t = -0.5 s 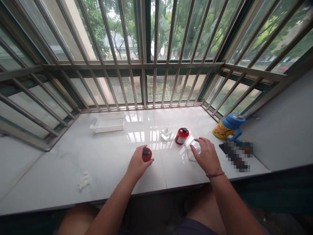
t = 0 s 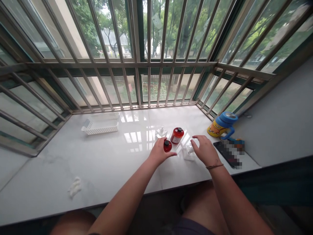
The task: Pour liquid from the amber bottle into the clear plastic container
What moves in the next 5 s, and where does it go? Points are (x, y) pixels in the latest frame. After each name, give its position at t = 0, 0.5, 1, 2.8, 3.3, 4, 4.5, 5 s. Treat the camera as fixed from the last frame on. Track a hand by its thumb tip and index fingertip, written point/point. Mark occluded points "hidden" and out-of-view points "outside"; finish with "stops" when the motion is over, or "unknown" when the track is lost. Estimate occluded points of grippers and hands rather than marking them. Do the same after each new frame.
amber bottle: (167, 146) (146, 162) (146, 162) (146, 162) (146, 162) (146, 162) (146, 163) (150, 171)
amber bottle: (177, 136) (177, 135) (173, 125) (162, 136) stops
clear square plastic container: (161, 134) (160, 132) (145, 135) (117, 172) stops
clear square plastic container: (188, 152) (188, 152) (188, 152) (188, 152) (188, 154) (175, 139) stops
small black bottle cap: (167, 143) (147, 157) (147, 157) (147, 157) (147, 157) (147, 157) (145, 158) (148, 169)
white pump dispenser head: (162, 131) (161, 129) (145, 132) (115, 167) stops
left hand: (176, 154)/(168, 139) (165, 135)/(158, 126) (149, 138)/(145, 129) unknown
right hand: (192, 141)/(192, 138) (178, 130)/(179, 128) (179, 124)/(179, 120) (165, 128)/(166, 127) (191, 148)/(191, 146) (176, 135)/(175, 130) (143, 162)/(144, 160) (146, 172)/(148, 172)

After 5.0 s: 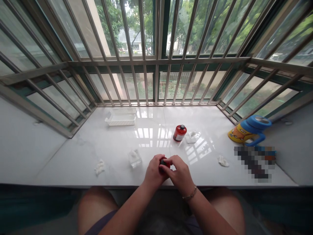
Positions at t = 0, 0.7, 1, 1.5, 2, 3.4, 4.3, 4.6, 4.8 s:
small black bottle cap: (162, 163) (163, 164) (163, 163) (162, 164) (164, 162) (207, 163) (209, 165) (208, 164) (208, 162)
left hand: (168, 170)/(164, 157) (170, 170)/(164, 157) (169, 169)/(165, 157) (166, 167)/(164, 158) (167, 167)/(165, 156) (169, 170)/(164, 156) (170, 170)/(165, 156) (171, 171)/(165, 155) (174, 184)/(161, 152)
right hand: (162, 165)/(164, 164) (165, 170)/(165, 159) (164, 171)/(165, 159) (164, 168)/(160, 160) (163, 167)/(163, 157) (202, 162)/(203, 160) (206, 165)/(208, 165) (205, 163)/(206, 163) (203, 162)/(207, 160)

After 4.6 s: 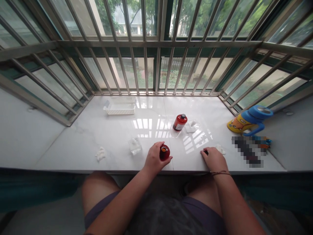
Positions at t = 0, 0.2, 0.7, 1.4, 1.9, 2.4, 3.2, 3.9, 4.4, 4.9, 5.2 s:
clear square plastic container: (135, 148) (135, 148) (135, 148) (136, 161) (156, 183) (158, 185) (157, 184) (157, 185) (160, 186) (160, 181) (160, 181)
white pump dispenser head: (134, 143) (134, 143) (134, 143) (137, 157) (158, 180) (159, 181) (159, 180) (162, 182) (163, 182) (163, 176) (163, 177)
left hand: (170, 157)/(165, 143) (173, 169)/(161, 140) (138, 147)/(125, 136) (140, 166)/(133, 154) (150, 190)/(156, 172) (155, 195)/(158, 174) (157, 193)/(159, 174) (160, 192)/(161, 177) (162, 195)/(164, 176) (160, 189)/(162, 171) (160, 190)/(162, 171)
right hand: (203, 151)/(204, 151) (201, 150)/(204, 148) (201, 149)/(203, 148) (170, 176)/(167, 172) (151, 185)/(154, 167) (153, 189)/(156, 165) (161, 190)/(160, 163) (167, 190)/(152, 173) (165, 189)/(157, 168) (163, 183)/(161, 161) (164, 184)/(160, 161)

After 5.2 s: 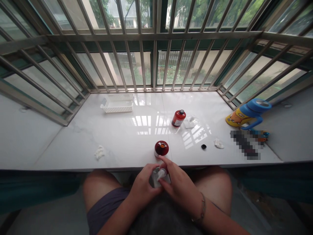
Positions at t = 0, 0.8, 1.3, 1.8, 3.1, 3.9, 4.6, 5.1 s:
clear square plastic container: (159, 177) (158, 176) (159, 175) (151, 172) (143, 167) stops
white pump dispenser head: (162, 173) (168, 171) (170, 169) (213, 143) (231, 147) (225, 150) stops
left hand: (159, 185)/(161, 167) (162, 184)/(159, 165) (163, 185)/(159, 166) (155, 178)/(150, 162) (147, 172)/(141, 158) stops
right hand: (164, 179)/(159, 158) (166, 177)/(166, 157) (168, 174)/(169, 157) (211, 142)/(218, 137) (226, 146)/(228, 144) (201, 148)/(205, 143) (197, 146)/(199, 143) (196, 147)/(199, 147)

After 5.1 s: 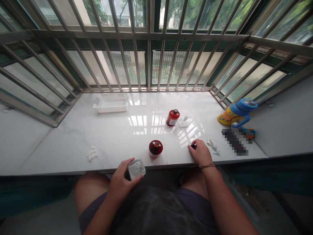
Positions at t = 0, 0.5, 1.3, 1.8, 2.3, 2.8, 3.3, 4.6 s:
amber bottle: (156, 149) (156, 149) (156, 149) (156, 149) (156, 149) (156, 149) (156, 149) (151, 159)
clear square plastic container: (136, 169) (138, 172) (171, 167) (177, 162) (173, 164) (174, 162) (183, 156) (175, 157)
small black bottle cap: (194, 146) (192, 143) (188, 140) stops
left hand: (140, 174)/(134, 160) (141, 178)/(136, 161) (179, 181)/(167, 153) (158, 177)/(153, 146) (176, 176)/(167, 153) (176, 182)/(165, 152) (158, 159)/(149, 139) (152, 169)/(149, 150)
right hand: (190, 145)/(192, 145) (183, 142)/(183, 140) (192, 167)/(164, 154) (188, 153)/(174, 151) (184, 153)/(167, 153) (183, 175)/(170, 152) (190, 165)/(183, 146) (176, 170)/(178, 148)

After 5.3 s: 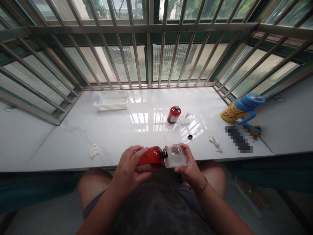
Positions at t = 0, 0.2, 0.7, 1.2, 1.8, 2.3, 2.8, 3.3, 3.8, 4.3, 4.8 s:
right hand: (176, 170)/(178, 147) (176, 170)/(179, 147) (174, 169)/(179, 146) (172, 170)/(177, 146) (170, 170)/(175, 146) stops

